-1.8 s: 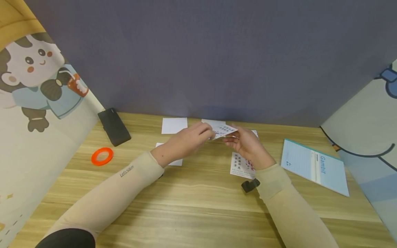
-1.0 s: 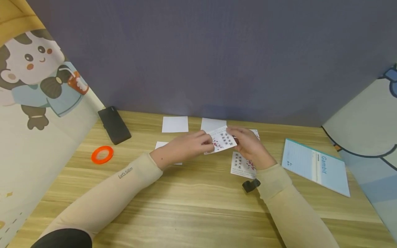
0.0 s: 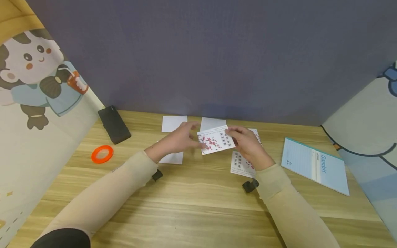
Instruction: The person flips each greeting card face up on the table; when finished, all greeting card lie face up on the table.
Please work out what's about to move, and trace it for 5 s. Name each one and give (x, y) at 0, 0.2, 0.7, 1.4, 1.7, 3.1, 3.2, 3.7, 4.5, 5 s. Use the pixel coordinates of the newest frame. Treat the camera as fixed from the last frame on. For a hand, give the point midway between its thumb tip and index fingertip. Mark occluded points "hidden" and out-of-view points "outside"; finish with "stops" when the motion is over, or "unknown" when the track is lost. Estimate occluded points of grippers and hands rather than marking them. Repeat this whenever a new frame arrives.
white greeting card with blossom print: (216, 140) (215, 140) (214, 142) (209, 151) (209, 152) (212, 142) stops
left hand: (204, 135) (204, 133) (203, 138) (200, 147) (200, 147) (208, 131) (209, 129) (209, 117) stops
right hand: (229, 130) (228, 130) (225, 133) (220, 143) (220, 145) (227, 126) (228, 125) (229, 121) (228, 113) (227, 119)

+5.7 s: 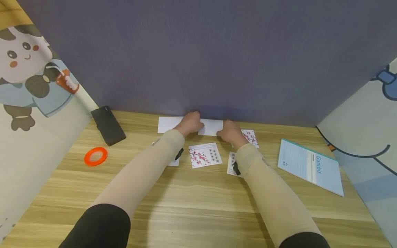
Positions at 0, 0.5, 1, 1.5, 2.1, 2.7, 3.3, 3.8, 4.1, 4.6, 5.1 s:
left hand: (202, 122) (198, 129) (197, 124) (198, 121) (199, 121) (202, 121) (201, 125) (200, 130) (201, 134) (201, 138) (200, 140)
right hand: (223, 132) (223, 139) (221, 138) (220, 132) (220, 132) (222, 130) (221, 128) (222, 124) (225, 122) (224, 122) (221, 125)

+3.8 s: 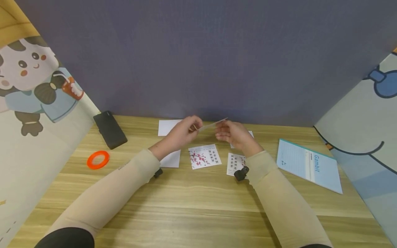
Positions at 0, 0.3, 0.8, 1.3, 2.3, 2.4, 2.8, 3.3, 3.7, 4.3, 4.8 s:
left hand: (201, 129) (202, 133) (202, 137) (202, 139) (197, 133) (195, 129) (194, 124) (196, 127) (197, 125) (199, 128) (197, 131)
right hand: (222, 123) (224, 121) (224, 122) (221, 125) (220, 127) (221, 126) (222, 124) (221, 123) (223, 123) (221, 127) (219, 131)

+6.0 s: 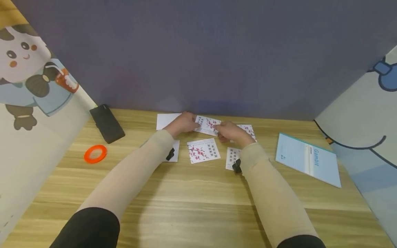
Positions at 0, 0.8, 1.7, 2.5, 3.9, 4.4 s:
left hand: (200, 123) (166, 119) (162, 118) stops
right hand: (218, 130) (208, 121) (189, 113) (183, 123) (184, 118) (183, 123)

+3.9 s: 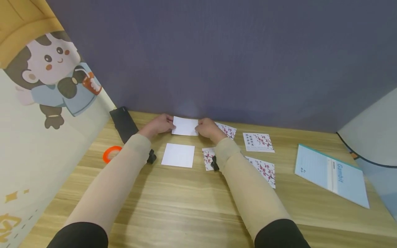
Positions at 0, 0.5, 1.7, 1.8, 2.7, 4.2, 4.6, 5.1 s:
white greeting card with blossom print: (185, 126) (185, 126) (187, 122) (187, 122) (192, 115) (196, 127) (194, 129) (192, 126)
left hand: (176, 124) (176, 124) (176, 121) (177, 121) (180, 117) (182, 133) (181, 134) (177, 126)
right hand: (199, 125) (199, 129) (201, 120) (202, 120) (205, 116) (204, 121) stops

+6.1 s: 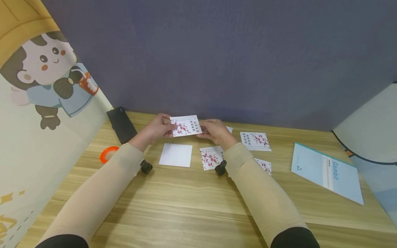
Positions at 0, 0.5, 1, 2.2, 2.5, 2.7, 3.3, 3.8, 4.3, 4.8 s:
left hand: (174, 122) (173, 122) (172, 127) (169, 135) (170, 142) (170, 145) (168, 153) stops
right hand: (201, 122) (200, 125) (198, 125) (196, 131) (195, 139) (194, 142) (191, 149) (191, 154) stops

